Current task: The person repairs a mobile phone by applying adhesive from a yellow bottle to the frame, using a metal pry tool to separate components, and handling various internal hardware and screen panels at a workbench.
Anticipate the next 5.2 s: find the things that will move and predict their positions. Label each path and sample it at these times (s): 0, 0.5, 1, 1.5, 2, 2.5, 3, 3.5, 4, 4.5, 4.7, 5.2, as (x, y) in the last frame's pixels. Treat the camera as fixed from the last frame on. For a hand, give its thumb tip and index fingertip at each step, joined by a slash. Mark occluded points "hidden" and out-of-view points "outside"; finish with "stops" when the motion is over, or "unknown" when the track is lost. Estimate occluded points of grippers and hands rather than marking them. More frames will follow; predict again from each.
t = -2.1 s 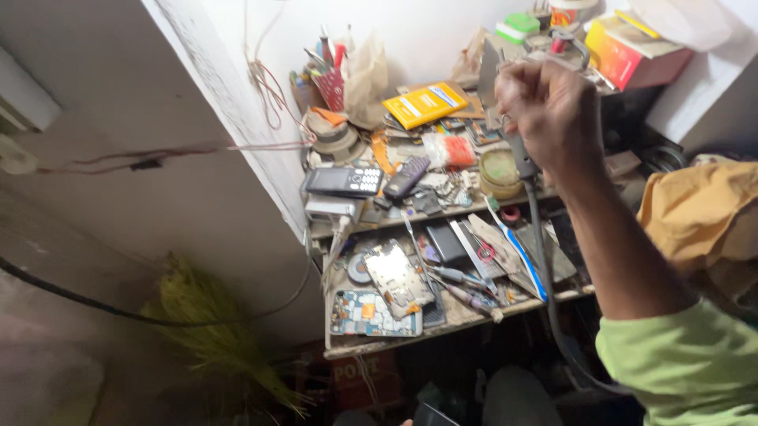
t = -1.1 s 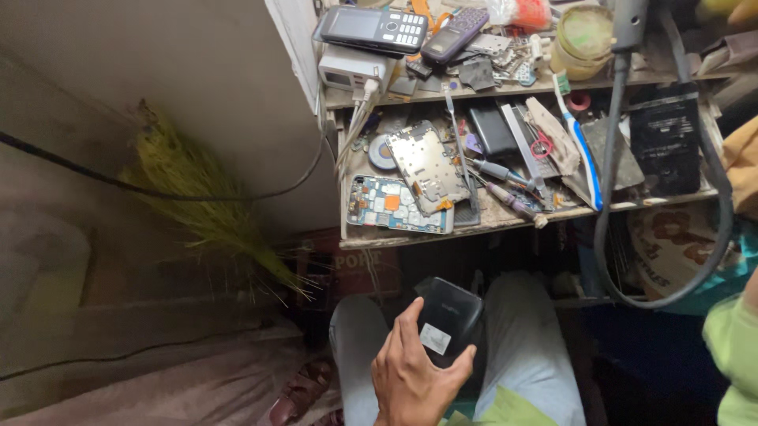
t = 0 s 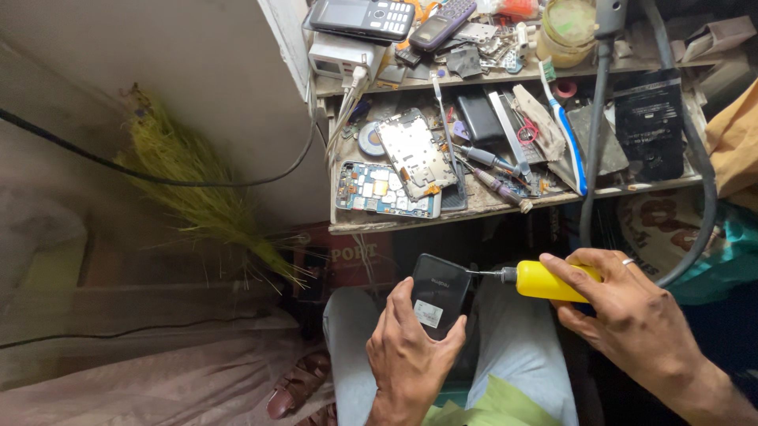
black smartphone with white sticker: (436, 301) (435, 304) (436, 304) (433, 305) (436, 306) (437, 306) (439, 309) (445, 311) (448, 313) (449, 315) (445, 313) (422, 305)
yellow needle-tip bottle: (552, 280) (551, 280) (550, 277) (545, 276) (533, 271) (523, 266) (519, 264) (518, 258) (519, 253) (514, 256) (518, 255) (541, 278)
left hand: (461, 321)/(406, 278) (460, 323)/(405, 282) (459, 324)/(404, 283) (459, 326)/(401, 283) (462, 328)/(405, 283) (462, 330)/(405, 282) (464, 332)/(407, 284) (463, 340)/(416, 286) (463, 344)/(418, 288) (460, 346)/(421, 289) (459, 345)/(416, 289) (447, 332)/(393, 279)
right hand: (556, 314)/(543, 252) (562, 313)/(546, 254) (569, 309)/(544, 253) (566, 308)/(539, 252) (555, 305)/(527, 245) (540, 294)/(515, 238) (534, 296)/(509, 235) (538, 287)/(505, 232) (541, 279)/(503, 227) (534, 279)/(494, 229) (535, 280)/(501, 229) (551, 307)/(532, 251)

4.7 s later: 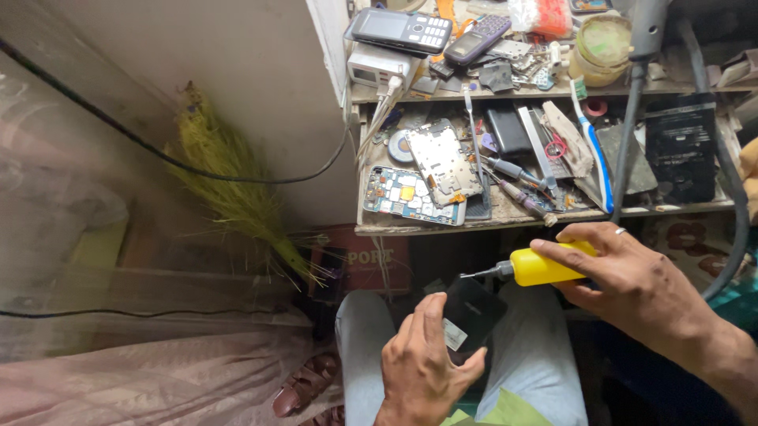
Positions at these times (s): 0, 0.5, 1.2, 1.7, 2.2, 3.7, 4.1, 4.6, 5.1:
black smartphone with white sticker: (468, 319) (445, 309) (444, 309) (443, 307) (445, 306) (457, 304) (460, 299) (460, 300) (471, 310)
yellow needle-tip bottle: (545, 266) (567, 291) (570, 285) (562, 292) (569, 292) hidden hidden hidden hidden
slim metal pry knife: (539, 150) (539, 150) (539, 150) (539, 150) (539, 150) (539, 150) (547, 137) (592, 222) (544, 268)
left hand: (479, 352)/(439, 294) (469, 338)/(417, 282) (471, 336)/(417, 282) (469, 333)/(415, 282) (470, 331)/(417, 280) (471, 332)/(428, 277) (478, 324)/(431, 272) (480, 328)/(434, 275) (480, 343)/(447, 280)
right hand: (561, 292)/(529, 239) (575, 321)/(558, 263) (582, 315)/(561, 257) (573, 318)/(550, 265) (582, 323)/(570, 266) (580, 59)/(611, 35) (552, 168)/(564, 141) (559, 242)/(553, 231) (508, 273)/(502, 261)

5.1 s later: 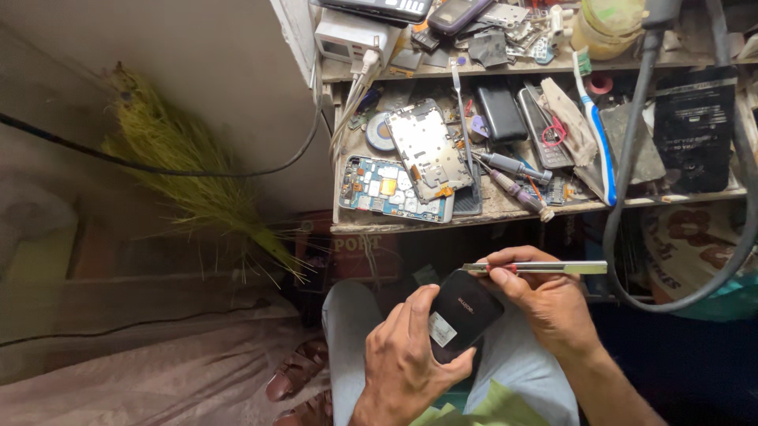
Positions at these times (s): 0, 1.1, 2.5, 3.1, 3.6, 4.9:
black smartphone with white sticker: (458, 317) (460, 323) (456, 326) (464, 330) (461, 330) (462, 336)
slim metal pry knife: (538, 269) (548, 285) (541, 307) (538, 268) (552, 288) (572, 284)
left hand: (468, 351)/(432, 285) (469, 358)/(435, 289) (464, 359)/(433, 294) (464, 365)/(439, 298) (464, 363)/(438, 295) (450, 375)/(446, 302)
right hand: (499, 273)/(492, 259) (503, 285)/(497, 274) (493, 296)/(489, 288) (505, 280)/(494, 277) (509, 290)/(498, 276) (522, 294)/(513, 282)

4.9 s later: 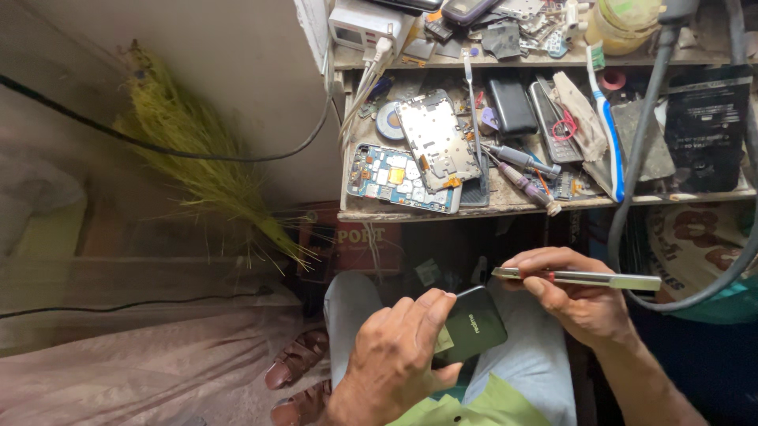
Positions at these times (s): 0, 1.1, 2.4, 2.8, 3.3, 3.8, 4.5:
black smartphone with white sticker: (465, 328) (463, 332) (461, 332) (459, 334) (450, 318) (441, 303) (439, 303)
slim metal pry knife: (578, 278) (551, 267) (556, 276) (535, 253) (570, 282) (574, 323) (540, 355)
left hand: (452, 366)/(450, 293) (446, 372)/(449, 291) (443, 369)/(450, 295) (437, 359)/(452, 297) (456, 356)/(430, 282) (467, 334)/(414, 277) (467, 332)/(419, 279)
right hand: (526, 287)/(518, 275) (514, 291)/(502, 280) (514, 302)/(500, 292) (507, 287)/(491, 283) (524, 285)/(514, 267) (521, 315)/(521, 294) (505, 353)/(494, 333)

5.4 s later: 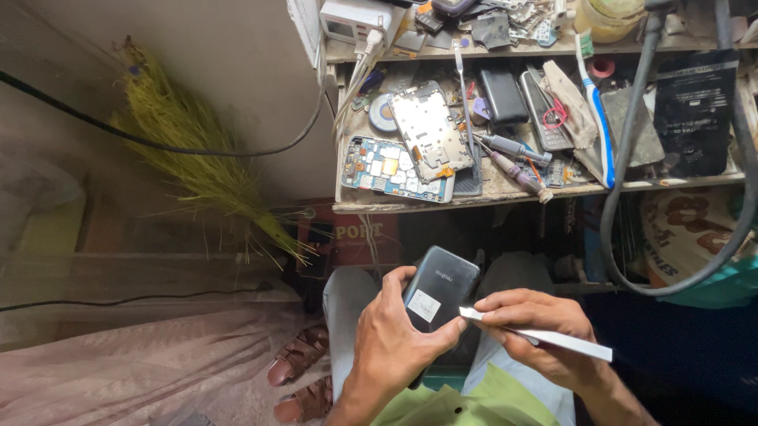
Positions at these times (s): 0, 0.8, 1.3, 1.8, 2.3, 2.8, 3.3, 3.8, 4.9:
black smartphone with white sticker: (435, 297) (434, 299) (437, 300) (437, 300) (436, 301) (435, 304) (438, 304) (441, 308) (443, 321)
slim metal pry knife: (538, 335) (527, 323) (531, 328) (541, 316) (539, 295) (533, 275) (536, 272) (535, 266) (523, 248)
left hand: (460, 323)/(407, 270) (457, 327)/(406, 270) (463, 327)/(418, 272) (464, 321)/(413, 272) (463, 322)/(410, 272) (466, 320)/(410, 267) (469, 321)/(408, 267) (468, 321)/(425, 276) (454, 332)/(446, 287)
right hand: (501, 340)/(486, 322) (493, 335)/(479, 322) (498, 334)/(481, 319) (507, 322)/(493, 308) (500, 312)/(496, 297) (499, 295)/(493, 278) (503, 290)/(503, 271) (497, 289)/(498, 265) (487, 284)/(490, 259)

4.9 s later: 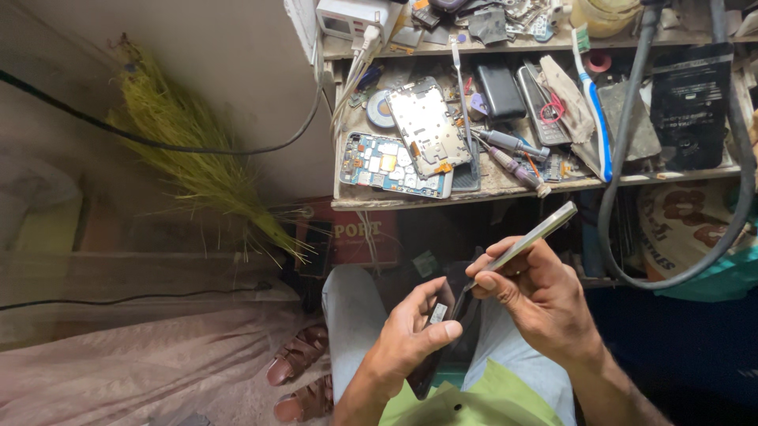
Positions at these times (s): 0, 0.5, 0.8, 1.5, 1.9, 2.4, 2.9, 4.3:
slim metal pry knife: (522, 244) (532, 250) (544, 255) (541, 283) (538, 286) (527, 276) (521, 275) (513, 271)
right hand: (487, 280)/(489, 255) (494, 284)/(497, 257) (501, 289)/(507, 259) (494, 311)/(501, 285) (492, 312)/(498, 286) (489, 306)/(491, 283) (486, 308)/(487, 286) (473, 298)/(479, 275)

